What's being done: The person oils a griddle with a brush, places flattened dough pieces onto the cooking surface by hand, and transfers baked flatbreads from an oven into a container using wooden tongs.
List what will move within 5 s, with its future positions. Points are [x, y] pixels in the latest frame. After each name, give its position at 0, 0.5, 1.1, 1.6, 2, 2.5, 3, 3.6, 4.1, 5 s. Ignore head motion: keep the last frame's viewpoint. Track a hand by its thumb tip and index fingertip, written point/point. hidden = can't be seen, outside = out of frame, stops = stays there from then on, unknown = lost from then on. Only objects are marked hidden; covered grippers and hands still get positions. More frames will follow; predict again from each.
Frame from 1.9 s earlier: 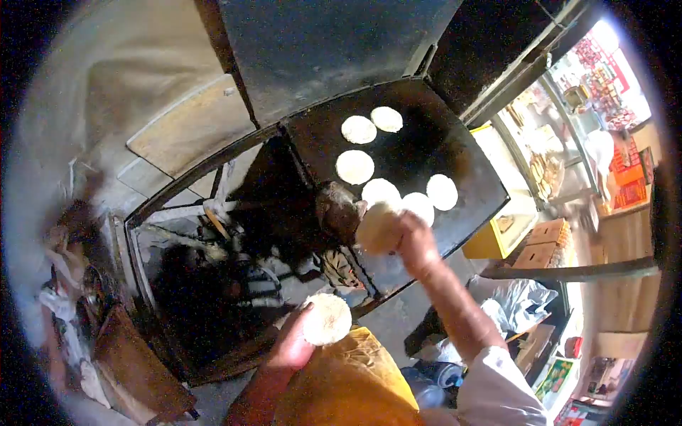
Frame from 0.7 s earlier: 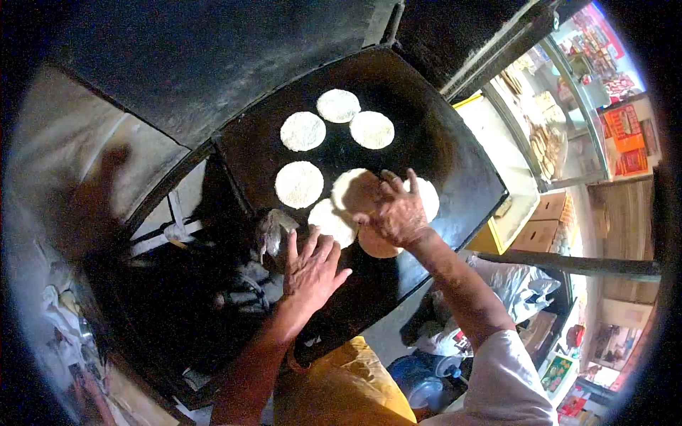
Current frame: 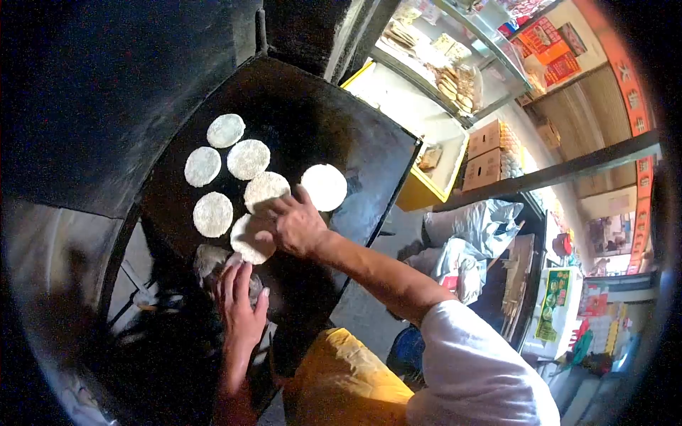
flat dough round: hidden hidden outside outside outside outside outside outside [333, 397] [331, 172]
flat dough round: hidden hidden outside outside outside outside outside outside [342, 374] [275, 111]
left hand: [263, 292]/[248, 264] outside/[164, 420] outside outside outside outside outside outside [301, 402]/[328, 390] [262, 170]/[245, 151]
right hand: [257, 234]/[258, 204] outside outside outside outside outside outside outside [374, 412]/[366, 404] [359, 167]/[350, 165]

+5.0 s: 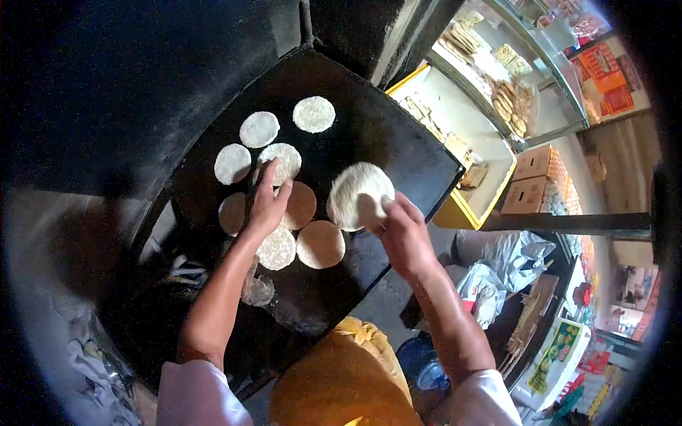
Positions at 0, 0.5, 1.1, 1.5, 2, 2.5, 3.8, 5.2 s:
flat dough round: [360, 196] [342, 156] [342, 156] [342, 156] [342, 156] [342, 156] hidden hidden
left hand: [290, 183]/[275, 159] [299, 190]/[281, 154] [289, 171]/[282, 137] [274, 232]/[242, 192] [349, 356]/[368, 320] outside/[381, 420] outside outside
right hand: [386, 206]/[378, 198] [341, 242]/[356, 211] [326, 261]/[340, 226] [326, 283]/[337, 243] [346, 404]/[366, 367] [385, 407]/[387, 388] [308, 422]/[305, 414] outside

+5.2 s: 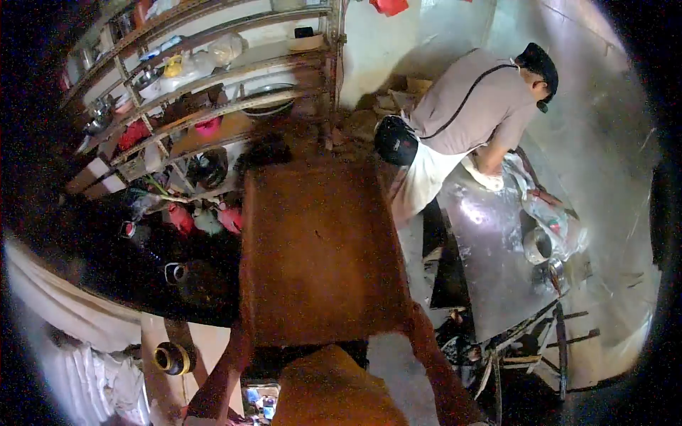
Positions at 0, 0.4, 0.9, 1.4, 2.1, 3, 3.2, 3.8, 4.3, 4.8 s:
wooden tray: [320, 253] [289, 159] [283, 95] [288, 91] hidden hidden hidden hidden hidden hidden
left hand: [250, 314]/[255, 312] [229, 211]/[234, 210] [237, 115]/[240, 116] [239, 116]/[239, 118] [334, 343]/[333, 340] outside outside outside outside outside
right hand: [414, 314]/[402, 308] [398, 323]/[395, 322] [411, 335]/[411, 340] [372, 360]/[376, 350] [328, 424]/[327, 424] outside outside outside outside outside

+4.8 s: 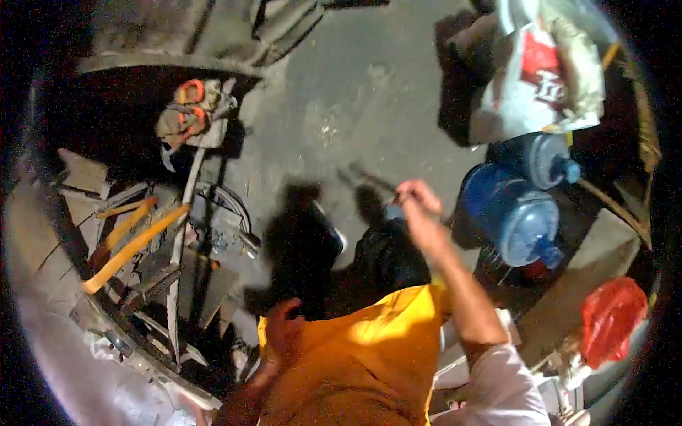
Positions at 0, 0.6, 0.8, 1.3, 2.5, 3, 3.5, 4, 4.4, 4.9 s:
long metal scraper: [382, 183] [151, 404] [154, 397] [159, 388] hidden hidden hidden hidden hidden hidden
wooden tongs: [130, 243] [130, 243] [130, 243] [102, 234] [503, 276] [352, 354] [293, 319] [72, 169] outside hidden
black griddle plate: hidden hidden hidden hidden hidden hidden hidden [45, 193] [47, 229] [47, 229]
left hand: [300, 321]/[295, 304] [206, 419]/[197, 411] [189, 398]/[174, 393] [188, 400]/[174, 397] unknown
right hand: [403, 194]/[400, 192] outside/[238, 425] [223, 408]/[194, 396] [89, 303]/[85, 286] [472, 345]/[476, 346] [302, 412]/[311, 407] [224, 392]/[259, 378] [29, 310]/[23, 238] unknown

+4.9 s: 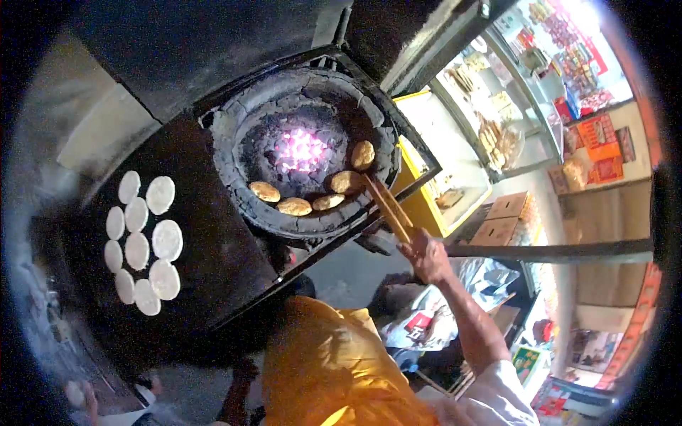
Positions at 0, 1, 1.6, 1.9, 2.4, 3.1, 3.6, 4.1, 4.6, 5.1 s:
wooden tongs: [389, 210] [388, 156] [500, 170] [504, 149] [494, 153] [387, 161] [367, 163] [400, 161] [504, 149] [501, 149]
golden baked flatbread: [362, 154] [358, 149] [489, 140] [495, 125] [481, 123] stops
golden baked flatbread: [346, 182] [346, 182] [346, 182] [346, 182] [346, 182] [346, 182] [339, 181] [355, 166] [492, 121] [486, 117]
left hand: [252, 354]/[253, 354] [273, 340]/[277, 340] [357, 297]/[351, 298] [392, 291]/[382, 295] [380, 310]/[374, 313] [318, 339]/[319, 337] [338, 344]/[339, 349] [319, 346]/[328, 342] [359, 305]/[358, 305] [377, 298]/[369, 302]
right hand: [403, 246]/[413, 234] [401, 172]/[401, 164] [503, 182]/[497, 185] [506, 151]/[500, 157] [496, 158]/[489, 163] [408, 167]/[404, 159] [385, 157]/[391, 155] [430, 169]/[418, 160] [505, 157]/[501, 161] [503, 154]/[496, 160]

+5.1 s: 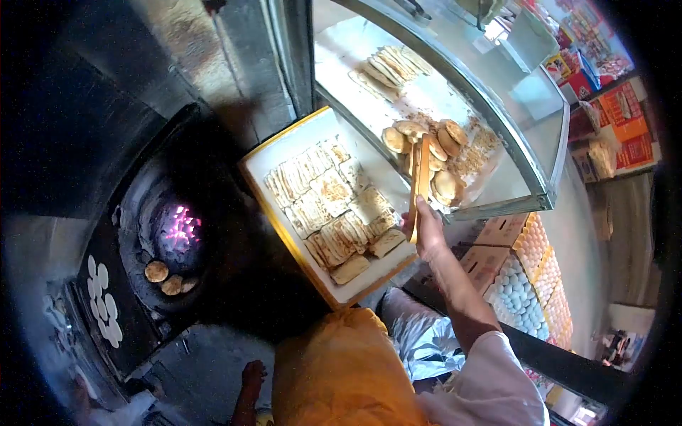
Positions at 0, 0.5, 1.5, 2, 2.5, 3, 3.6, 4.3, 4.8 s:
wooden tongs: [420, 186] [222, 300] [195, 285] [455, 154] [452, 166] [192, 307] [173, 289] [442, 170] [459, 134]
golden baked flatbread: [189, 284] [189, 284] [179, 278] [440, 139] [444, 141] hidden hidden hidden hidden
golden baked flatbread: [172, 284] [172, 284] [172, 284] [172, 284] [172, 284] [172, 284] [172, 283] [431, 148] [452, 130]
left hand: [259, 361]/[260, 361] [227, 373]/[231, 369] [231, 379]/[237, 380] [258, 368]/[266, 368] [262, 374]/[263, 370] [220, 369]/[224, 365] [222, 391]/[228, 389] [241, 359]/[246, 358] [260, 364]/[263, 364]
right hand: [418, 197]/[410, 207] [246, 328]/[256, 303] [229, 301]/[213, 277] [448, 163]/[455, 142] [438, 177]/[455, 156] [223, 326]/[212, 298] [186, 294]/[186, 286] [430, 190]/[441, 169] [460, 145]/[468, 136]

